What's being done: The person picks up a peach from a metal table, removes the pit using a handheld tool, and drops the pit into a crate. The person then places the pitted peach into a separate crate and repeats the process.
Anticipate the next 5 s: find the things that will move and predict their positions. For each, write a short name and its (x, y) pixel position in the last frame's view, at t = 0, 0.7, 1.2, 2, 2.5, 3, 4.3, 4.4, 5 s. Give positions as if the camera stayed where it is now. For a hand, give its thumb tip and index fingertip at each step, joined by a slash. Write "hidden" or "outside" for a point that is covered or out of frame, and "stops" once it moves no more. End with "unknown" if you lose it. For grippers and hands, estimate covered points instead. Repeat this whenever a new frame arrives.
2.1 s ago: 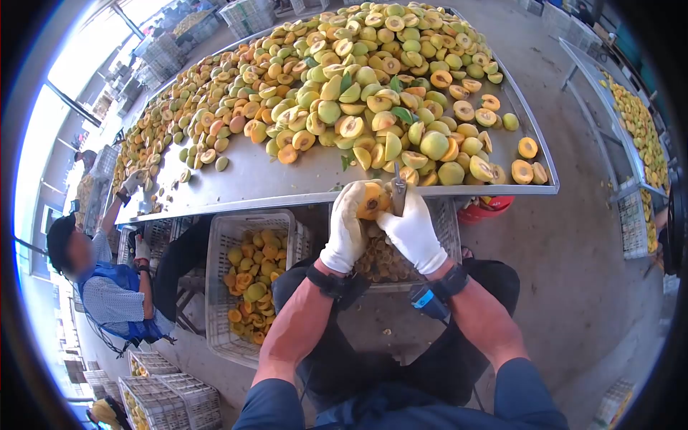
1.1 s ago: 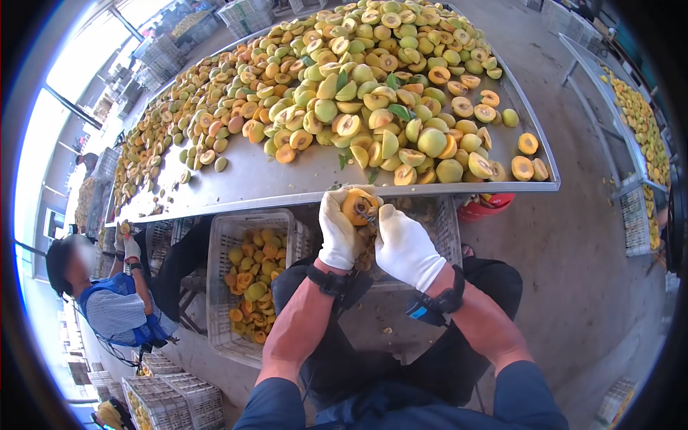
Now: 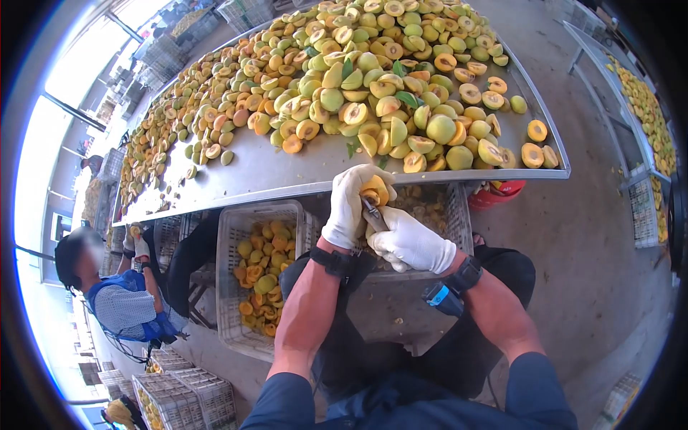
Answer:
metal pitting tool: (374, 215) (391, 218) (392, 230) (386, 225) (372, 211) (371, 200) (383, 205) (380, 205) (379, 218)
orange peach half: (374, 191) (299, 206) hidden hidden hidden hidden hidden hidden hidden
orange peach half: (292, 144) (292, 144) (292, 144) (298, 164) (344, 195) (355, 190) (379, 192) (374, 192) (374, 197)
left hand: (365, 167)/(388, 180) (317, 205)/(302, 197) (273, 167)/(267, 170) (302, 159)/(308, 162) (326, 167)/(359, 173) (344, 174)/(367, 170) (367, 178)/(388, 181) (364, 179)/(385, 181) (363, 185)/(384, 187)
right hand: (374, 244)/(375, 242) (403, 234)/(404, 221) (409, 239)/(407, 232) (399, 237)/(400, 227) (378, 225)/(383, 216) (377, 219)/(382, 208) (391, 220)/(394, 209) (387, 225)/(389, 211) (384, 234)/(383, 224)

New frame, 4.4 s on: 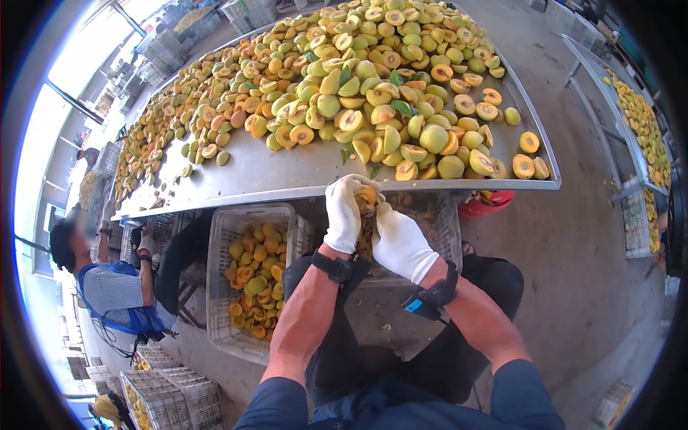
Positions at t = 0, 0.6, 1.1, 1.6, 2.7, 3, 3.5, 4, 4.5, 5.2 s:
metal pitting tool: (371, 211) (369, 223) (381, 232) (392, 241) (365, 210) (368, 206) (364, 208) (367, 210) (358, 218) (362, 222)
orange peach half: (365, 198) (365, 202) (353, 205) hidden hidden hidden hidden hidden hidden hidden
yellow peach half: (361, 152) (361, 152) (361, 152) (361, 152) (332, 198) (348, 191) (352, 196) (361, 190) (350, 195) (356, 198)
left hand: (356, 184)/(377, 188) (355, 190)/(375, 193) (348, 183)/(365, 189) (259, 212)/(247, 215) (331, 194)/(339, 175) (337, 177)/(362, 171) (336, 176)/(358, 178) (354, 168)/(369, 177) (337, 175)/(357, 179) (345, 178)/(365, 184)
right hand: (377, 230)/(379, 217) (374, 239)/(373, 229) (385, 223)/(387, 213) (407, 245)/(406, 243) (377, 225)/(380, 213) (371, 219)/(376, 207) (367, 222)/(371, 211) (365, 225)/(370, 215) (355, 237)/(352, 224) (362, 233)/(357, 220)

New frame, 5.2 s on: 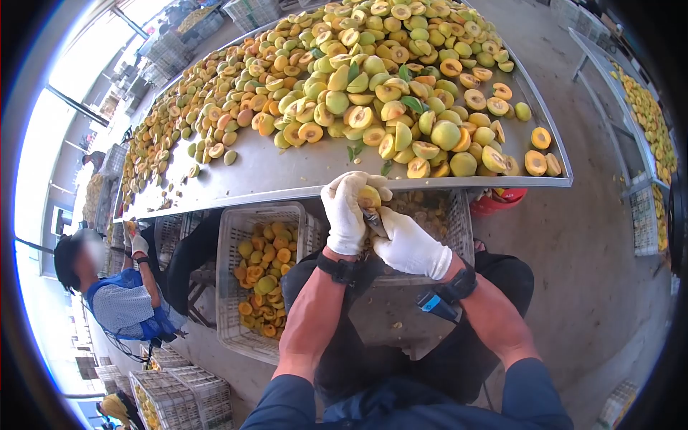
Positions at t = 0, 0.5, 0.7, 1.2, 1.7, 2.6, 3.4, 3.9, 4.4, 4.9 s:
metal pitting tool: (375, 223) (378, 226) (401, 225) hidden hidden (416, 212) (376, 197) (383, 198) (387, 201) (375, 197)
yellow-green peach half: (373, 137) (373, 137) (373, 137) (373, 137) (373, 137) (353, 154) (367, 186) (374, 187) (377, 191) (365, 189)
left hand: (357, 177)/(378, 183) (374, 185)/(391, 201) (362, 174)/(377, 178) (272, 217)/(265, 228) (327, 189)/(318, 191) (352, 150)/(360, 154) (356, 167)/(382, 166) (363, 173)/(388, 168) (365, 174)/(390, 169) (352, 174)/(374, 166)
right hand: (374, 233)/(369, 220) (384, 257)/(376, 254) (400, 255)/(388, 249) (424, 235)/(404, 202) (425, 239)/(406, 203) (423, 222)/(421, 198) (375, 209)/(380, 183) (382, 208)/(390, 197) (381, 213)/(389, 199) (372, 209)/(380, 197)

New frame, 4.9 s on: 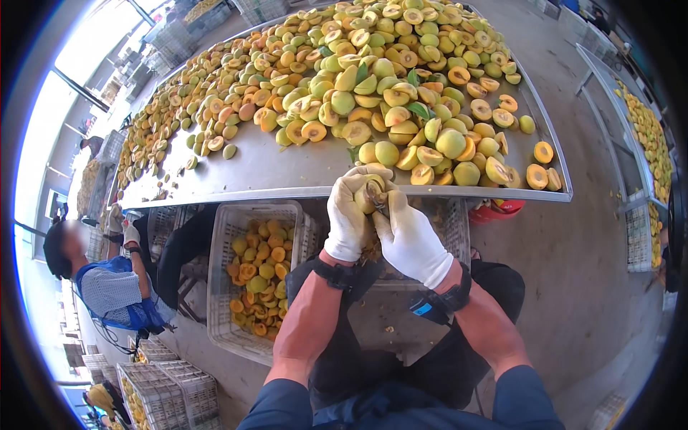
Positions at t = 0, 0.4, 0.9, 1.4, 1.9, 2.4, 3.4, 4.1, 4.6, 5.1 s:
metal pitting tool: (380, 202) (383, 204) (392, 205) (379, 221) (379, 213) (398, 210) (458, 179) (453, 185) (404, 184) (385, 200)
yellow-green peach half: (370, 193) (379, 196) (394, 193) (376, 209) (382, 199) (356, 180) hidden hidden hidden hidden
yellow peach half: (374, 170) (374, 170) (374, 170) (374, 170) (374, 170) (374, 170) (374, 170) (383, 172) (380, 181) (365, 185)
left hand: (358, 177)/(381, 170) (366, 179)/(388, 177) (382, 172)/(401, 182) (381, 194)/(389, 205) (381, 172)/(398, 192) (368, 179)/(360, 169) (411, 204)/(413, 187) (389, 178)/(376, 175) (365, 160)/(383, 166) (356, 167)/(372, 150)
right hand: (376, 214)/(384, 202) (380, 217)/(388, 209) (384, 218)/(391, 203) (374, 234)/(378, 241) (381, 220)/(380, 238) (397, 225)/(400, 210) (461, 191)/(468, 181) (455, 198)/(463, 188) (393, 199)/(400, 190) (380, 213)/(393, 206)

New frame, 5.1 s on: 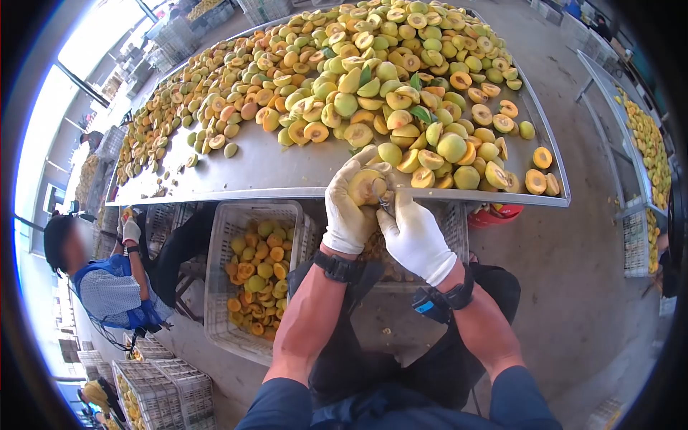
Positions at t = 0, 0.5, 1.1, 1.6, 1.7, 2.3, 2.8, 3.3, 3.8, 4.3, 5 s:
metal pitting tool: (387, 202) (384, 204) (383, 217) (381, 222) (379, 219) (375, 221) (383, 222) (380, 215) (386, 212) (391, 210) (436, 199)
yellow peach half: (368, 187) (376, 189) (377, 201) (382, 206) (381, 204) (377, 207) (382, 207) (380, 200) (384, 194) (386, 192) (387, 219)
left hand: (360, 169)/(375, 152) (361, 173)/(386, 163) (370, 184)/(384, 183) (387, 187)/(393, 186) (381, 184)/(387, 180) (373, 188)/(379, 181) (384, 196)/(394, 190) (377, 167)/(392, 183) (364, 168)/(391, 176) (375, 177)/(390, 172) (402, 231)/(399, 196)
right hand: (382, 214)/(395, 208) (381, 214)/(392, 204) (382, 228)/(393, 218) (378, 233)/(387, 226) (376, 231)/(383, 225) (378, 237)/(384, 225) (379, 247)/(381, 250) (374, 236)/(385, 240) (382, 230)/(390, 233) (388, 218)/(388, 233) (432, 212)/(418, 212)

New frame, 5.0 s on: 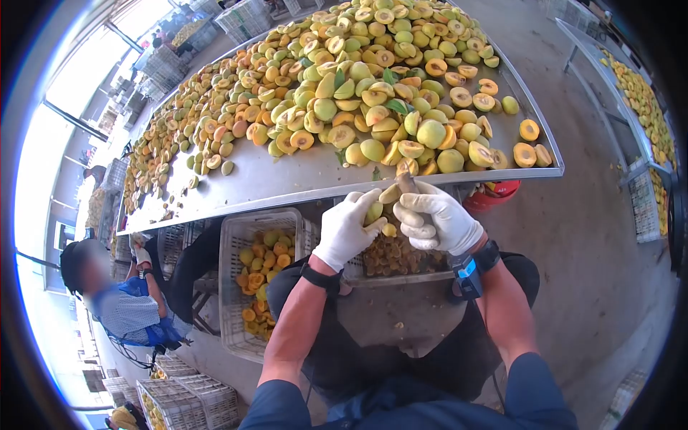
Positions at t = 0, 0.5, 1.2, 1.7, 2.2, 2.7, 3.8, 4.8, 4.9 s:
metal pitting tool: (407, 184) (438, 170) (410, 187) (370, 198) (368, 201) (367, 211) (353, 213) (366, 203) (367, 205)
yellow-green peach half: (372, 149) (372, 149) (339, 160) (354, 186) (357, 191) (362, 193) (347, 190) (367, 181) (365, 186)
left hand: (388, 221)/(380, 188) (275, 218)/(253, 206) (327, 151)/(343, 155) (326, 171)/(353, 165) (340, 181)/(361, 170) (348, 179)/(366, 180) (331, 172)/(357, 180) (349, 171)/(370, 169) (348, 175)/(372, 176)
right hand: (405, 197)/(392, 200) (428, 183)/(419, 185) (403, 206)/(400, 198) (372, 209)/(378, 198) (372, 218)/(378, 205) (374, 225)/(376, 213) (347, 233)/(346, 225) (372, 221)/(374, 222) (369, 225)/(376, 224)

